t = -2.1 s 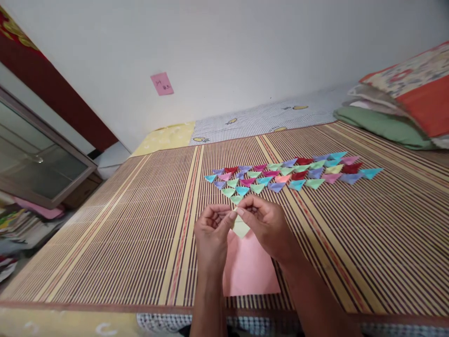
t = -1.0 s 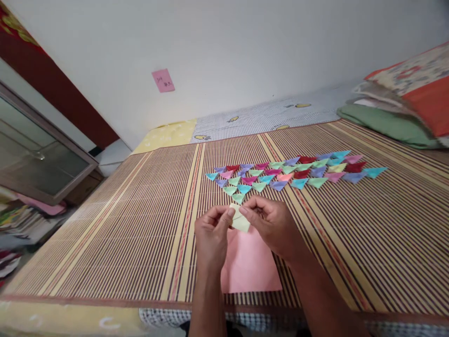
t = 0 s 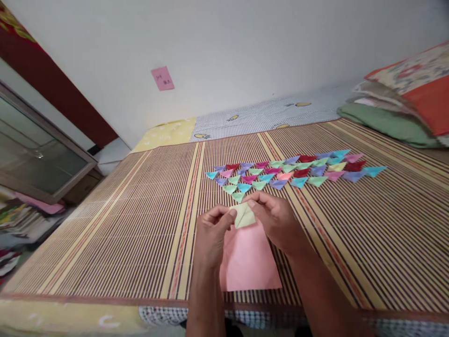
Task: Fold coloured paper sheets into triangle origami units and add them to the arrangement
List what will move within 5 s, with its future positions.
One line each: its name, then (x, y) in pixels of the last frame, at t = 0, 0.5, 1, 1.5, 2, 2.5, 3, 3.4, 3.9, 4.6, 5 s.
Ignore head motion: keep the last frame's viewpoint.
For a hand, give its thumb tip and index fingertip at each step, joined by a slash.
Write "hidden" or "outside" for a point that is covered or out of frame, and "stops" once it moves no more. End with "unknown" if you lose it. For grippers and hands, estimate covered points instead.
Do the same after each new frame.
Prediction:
pale yellow-green origami paper: (243, 215) (243, 216) (242, 211) (234, 202) stops
left hand: (236, 209)/(236, 218) (237, 208)/(236, 214) (233, 207)/(232, 215) (231, 208)/(227, 213) (231, 207)/(227, 206) (229, 207)/(230, 207) (233, 214)/(231, 207) (232, 210)/(233, 212) (233, 207)/(231, 196) stops
right hand: (248, 201)/(245, 208) (239, 209)/(245, 216) (237, 210)/(239, 219) (238, 213)/(242, 219) (245, 204)/(243, 209) (242, 209)/(238, 208) (241, 207)/(238, 207) (241, 206)/(237, 211) (242, 205)/(239, 211) (242, 203)/(245, 211) (243, 203)/(247, 205)

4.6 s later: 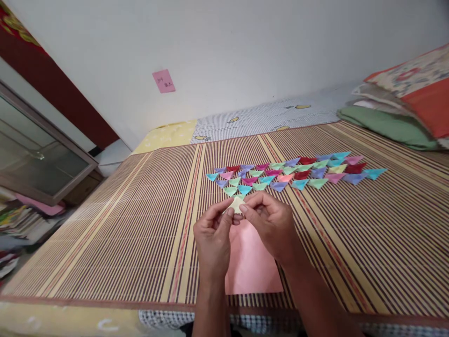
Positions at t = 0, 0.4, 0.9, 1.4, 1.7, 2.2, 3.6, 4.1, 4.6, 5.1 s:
pale yellow-green origami paper: (236, 205) (237, 206) (241, 209) (244, 209) (244, 206) (244, 208) (235, 206) (241, 212) (240, 213) (246, 214)
left hand: (235, 208)/(233, 199) (237, 208)/(234, 200) (248, 211)/(240, 205) (241, 210)/(243, 215) (236, 205)/(242, 212) (237, 206)/(240, 213) (232, 207)/(233, 215) (237, 209)/(240, 216) (252, 217)/(244, 218) (240, 208)/(249, 222)
right hand: (243, 205)/(246, 213) (244, 205)/(248, 208) (248, 201)/(246, 209) (250, 199)/(248, 208) (253, 198)/(251, 205) (250, 199)/(250, 208) (242, 207)/(242, 217) (245, 205)/(243, 212) stops

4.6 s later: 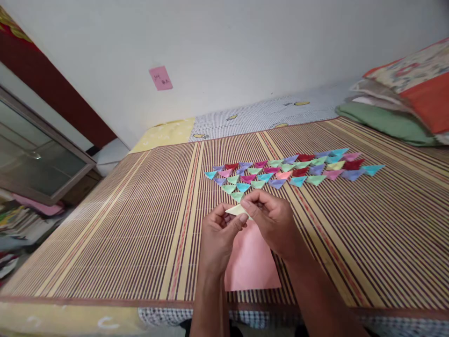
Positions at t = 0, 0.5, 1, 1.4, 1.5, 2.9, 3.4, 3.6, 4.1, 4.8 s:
pale yellow-green origami paper: (237, 211) (243, 211) (243, 221) (235, 217) (234, 221) (237, 209) (230, 207) (230, 207) (231, 208) (232, 213)
left hand: (249, 214)/(242, 216) (237, 205)/(246, 219) (246, 217)/(242, 225) (234, 208)/(233, 215) (234, 209)/(233, 216) (240, 205)/(239, 201) (231, 204)/(226, 200) (230, 203)/(225, 199) (235, 207)/(227, 203) (228, 204)/(227, 211)
right hand: (244, 202)/(244, 211) (245, 201)/(246, 210) (242, 207)/(245, 219) (239, 213)/(244, 225) (240, 215)/(246, 227) (244, 205)/(235, 210) (241, 205)/(233, 205) (242, 204)/(238, 207) (239, 207)/(239, 207) (233, 215)/(240, 224)

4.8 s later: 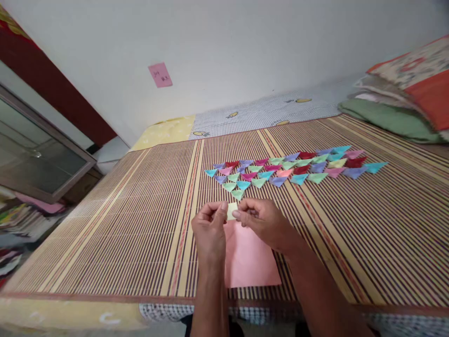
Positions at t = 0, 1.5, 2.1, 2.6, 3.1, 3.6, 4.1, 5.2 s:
left hand: (228, 202)/(227, 208) (235, 201)/(229, 201) (237, 210)/(232, 204) (235, 206)/(235, 208) (236, 203)/(231, 207) (234, 203)/(228, 206) stops
right hand: (234, 212)/(241, 221) (239, 199)/(241, 204) (242, 209)/(239, 200) (239, 203)/(240, 208) (238, 202)/(244, 208) (237, 205)/(242, 208) (233, 202)/(236, 213) (238, 208)/(244, 217)

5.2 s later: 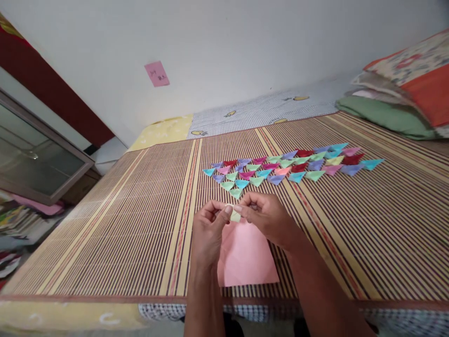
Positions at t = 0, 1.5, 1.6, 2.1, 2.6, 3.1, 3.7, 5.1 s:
pale yellow-green origami paper: (234, 213) (235, 205) (234, 203) (234, 200) (230, 197) (227, 195) (227, 197) (226, 201)
left hand: (232, 205)/(230, 210) (235, 205)/(230, 204) (233, 204)/(229, 207) (231, 202)/(231, 198) (228, 203)/(226, 200) (225, 202)/(223, 200) (227, 202)/(224, 203) (225, 201)/(224, 211)
right hand: (236, 207)/(242, 216) (243, 204)/(247, 212) (242, 203)/(244, 209) (243, 199)/(240, 207) (238, 203)/(233, 202) (235, 201)/(232, 206) (234, 202)/(234, 206) (233, 203)/(237, 214)

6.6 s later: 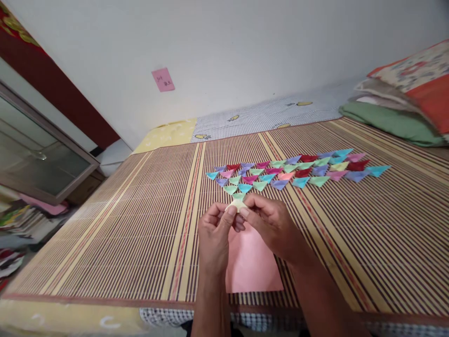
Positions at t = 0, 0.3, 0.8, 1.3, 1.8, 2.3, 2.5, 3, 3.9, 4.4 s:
pale yellow-green origami paper: (238, 206) (237, 206) (237, 207) (236, 215) (234, 215) (240, 215) (240, 213) (239, 213) (251, 205) (249, 202)
left hand: (235, 206)/(237, 216) (235, 208)/(238, 218) (230, 207)/(231, 209) (237, 213)/(236, 215) (238, 212)/(238, 217) (239, 209)/(239, 214) (237, 208)/(237, 213) (237, 207)/(238, 211) (247, 207)/(249, 210) (246, 205)/(247, 206)
right hand: (239, 209)/(246, 224) (240, 208)/(244, 223) (241, 210)/(244, 223) (241, 214)/(241, 225) (243, 211)/(239, 218) (248, 205)/(247, 214) (251, 202)/(250, 210) (244, 208)/(250, 215) (259, 205)/(250, 204) (253, 203)/(246, 200)

